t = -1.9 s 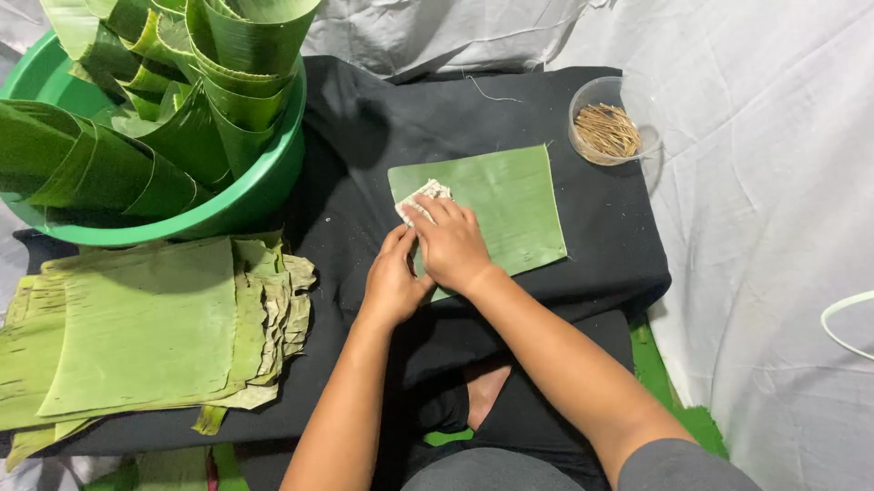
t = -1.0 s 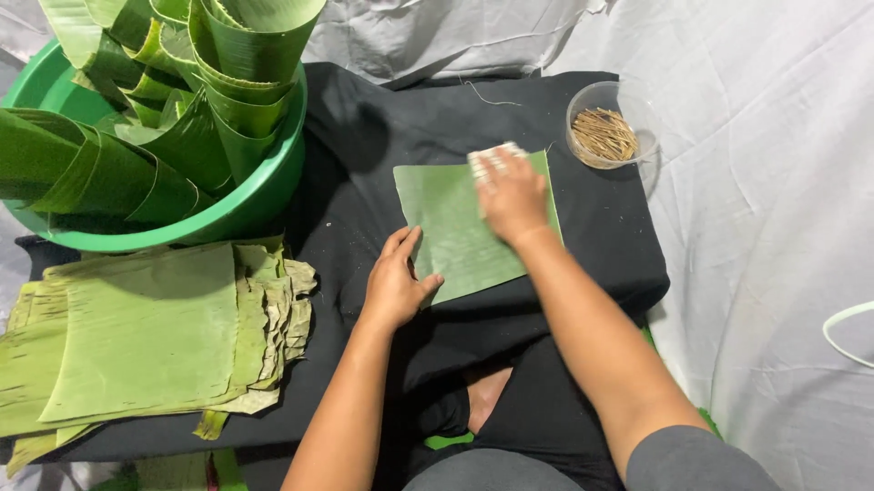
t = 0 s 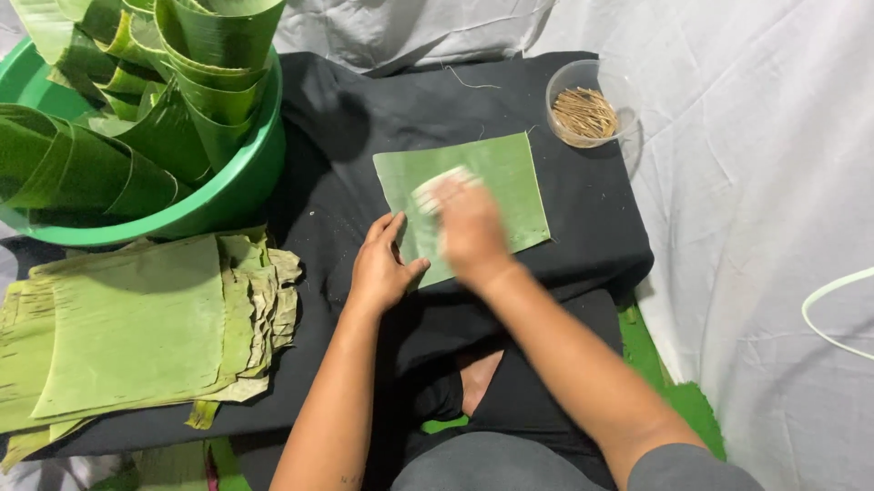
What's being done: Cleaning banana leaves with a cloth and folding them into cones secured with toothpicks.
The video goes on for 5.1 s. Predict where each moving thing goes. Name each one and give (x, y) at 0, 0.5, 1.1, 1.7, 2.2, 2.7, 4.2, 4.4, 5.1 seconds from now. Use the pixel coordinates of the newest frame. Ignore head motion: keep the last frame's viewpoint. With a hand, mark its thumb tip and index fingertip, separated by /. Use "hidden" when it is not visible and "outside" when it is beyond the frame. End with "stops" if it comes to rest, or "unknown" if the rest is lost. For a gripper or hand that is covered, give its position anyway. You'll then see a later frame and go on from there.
small white checked cloth: (447, 190) (545, 183) (499, 202) (473, 211) (427, 205) (517, 170) (486, 152) (422, 206) (495, 219)
left hand: (427, 266)/(400, 216) (423, 266)/(398, 213) (420, 264)/(397, 214) (418, 265)/(398, 214) (420, 266)/(400, 219) (421, 267)/(403, 215) (419, 266)/(401, 216) (417, 265)/(401, 215) (408, 260)/(406, 226)
right hand: (444, 210)/(429, 191) (540, 200)/(526, 181) (495, 224)/(479, 207) (453, 245)/(454, 222) (423, 239)/(404, 214) (522, 188)/(512, 167) (490, 161)/(482, 146) (416, 235)/(406, 205) (515, 201)/(503, 185)

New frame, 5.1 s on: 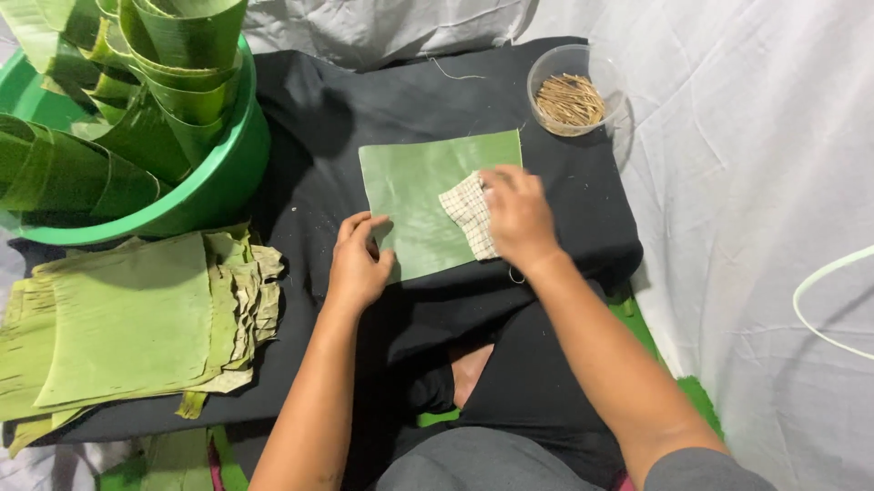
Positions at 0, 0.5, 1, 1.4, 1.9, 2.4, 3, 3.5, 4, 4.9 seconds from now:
small white checked cloth: (472, 213) (472, 195) (379, 220) (478, 194) (362, 216) (469, 185) (471, 168) (355, 173) (473, 156) (450, 167)
left hand: (387, 256)/(385, 223) (517, 218)/(506, 199) (406, 245)/(400, 235) (500, 223)/(506, 188) (379, 241)/(384, 217) (480, 211)/(489, 182) (494, 198)/(491, 170) (378, 212)/(367, 173) (481, 179)/(487, 156) (458, 192)/(463, 165)
right hand: (491, 194)/(479, 179) (518, 201)/(513, 184) (510, 202)/(510, 187) (514, 201)/(510, 186) (508, 201)/(506, 185) (506, 205)/(506, 185) (508, 205)/(511, 189) (502, 204)/(504, 185) stops

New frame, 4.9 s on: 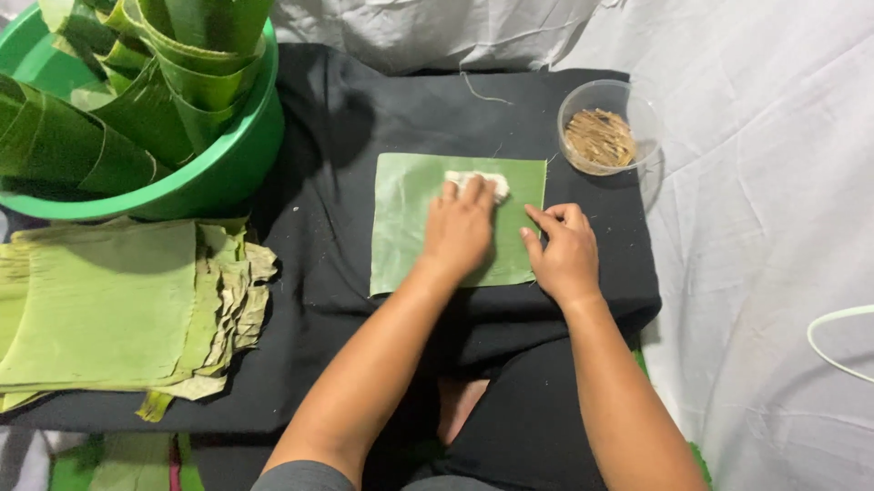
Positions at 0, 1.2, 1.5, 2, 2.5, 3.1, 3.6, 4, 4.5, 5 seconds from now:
small white checked cloth: (477, 187) (401, 180) (480, 231) (444, 217) (367, 243) (468, 220) (508, 203) (403, 161) (500, 199) (349, 203)
left hand: (482, 214)/(490, 187) (409, 206)/(420, 182) (481, 255)/(493, 229) (436, 257)/(458, 223) (377, 271)/(377, 242) (467, 245)/(477, 219) (519, 227)/(527, 205) (408, 179)/(416, 163) (510, 226)/(518, 199) (354, 235)/(367, 206)

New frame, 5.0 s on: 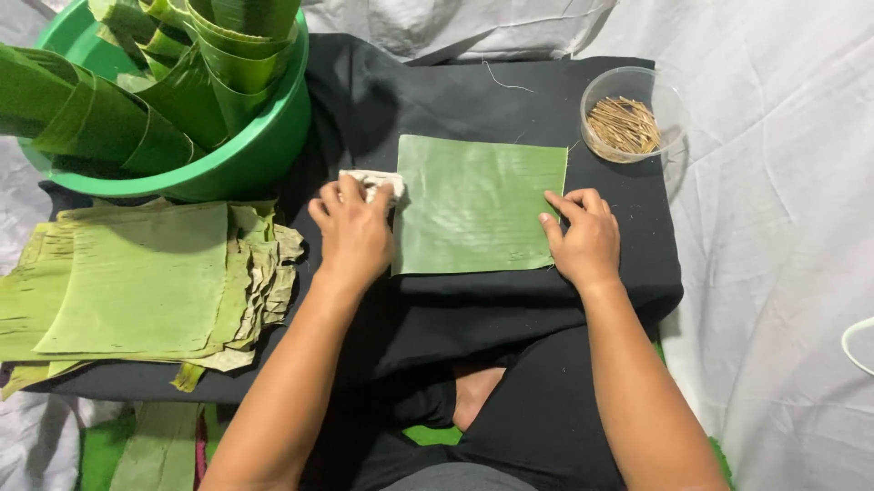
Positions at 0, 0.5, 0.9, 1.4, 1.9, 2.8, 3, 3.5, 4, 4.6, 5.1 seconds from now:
small white checked cloth: (373, 187) (372, 193) (372, 193) (372, 193) (392, 188) (507, 201) (429, 198) (527, 204) (420, 173) (423, 175) (525, 192)
rectangular green banana leaf piece: (479, 206) (485, 201) (478, 202) (512, 213) (499, 215) (491, 208) (491, 206) (489, 208) stops
left hand: (376, 220)/(389, 192) (407, 255)/(410, 253) (411, 235)/(415, 234) (415, 125)/(423, 125) (417, 190)/(396, 158) (510, 225)/(517, 205) (435, 232)/(437, 202) (535, 231)/(540, 203) (425, 213)/(422, 177) (425, 201)/(429, 179) (540, 216)/(540, 189)
right hand: (544, 218)/(549, 200) (551, 213)/(553, 199) (519, 273)/(513, 242) (580, 163)/(600, 158) (560, 194)/(555, 186) (552, 209)/(547, 184) (549, 207)/(547, 184) (559, 215)/(548, 185) (549, 208)/(545, 185) stops

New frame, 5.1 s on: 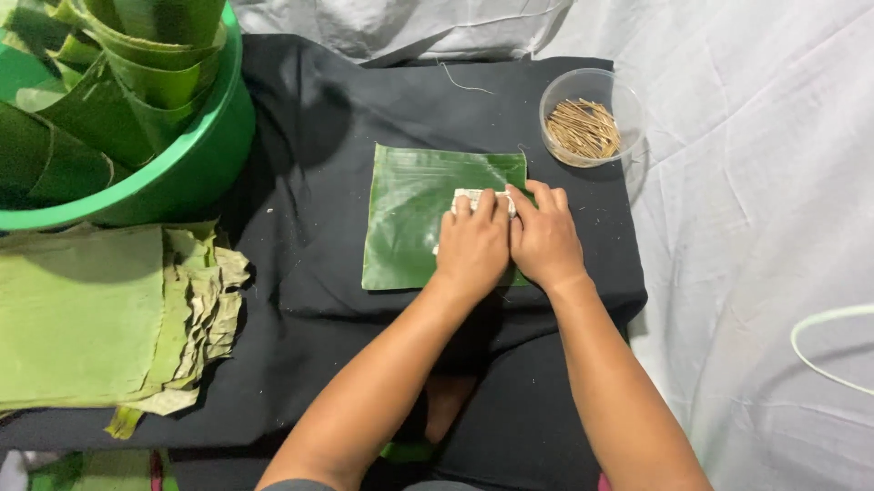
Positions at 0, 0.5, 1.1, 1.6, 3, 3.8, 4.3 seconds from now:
small white checked cloth: (483, 203) (378, 145) (374, 147) (465, 175) (466, 227) (458, 200) (490, 177)
left hand: (502, 226)/(502, 198) (383, 182)/(387, 148) (378, 167)/(384, 147) (475, 193)/(482, 175) (470, 255)/(482, 229) (464, 217)/(469, 205) (488, 193)/(496, 187)

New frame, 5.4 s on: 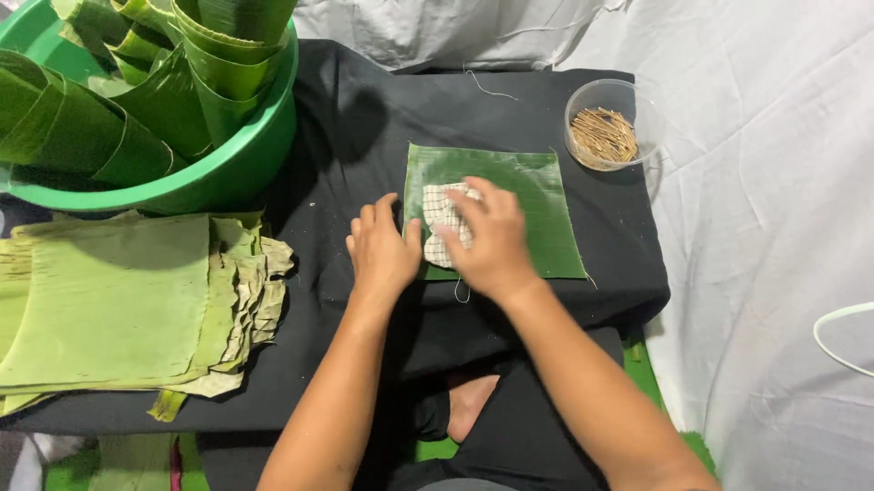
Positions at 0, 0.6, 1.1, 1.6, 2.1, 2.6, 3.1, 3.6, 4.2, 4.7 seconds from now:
small white checked cloth: (448, 220) (563, 220) (451, 217) (510, 180) (547, 175) (466, 166) (436, 198) (550, 181) (563, 213) (462, 164)
left hand: (415, 225)/(394, 201) (414, 229)/(396, 203) (412, 232)/(399, 203) (415, 231)/(401, 202) (415, 232)/(407, 195) (414, 232)/(415, 209) (416, 232)/(414, 216) (411, 230)/(413, 207) stops
right hand: (437, 228)/(445, 197) (554, 247)/(550, 215) (436, 249)/(435, 221) (501, 203)/(490, 185) (539, 196)/(527, 175) (465, 194)/(447, 171) (419, 231)/(410, 196) (543, 197)/(533, 180) (557, 233)/(549, 207) (459, 185)/(444, 168)

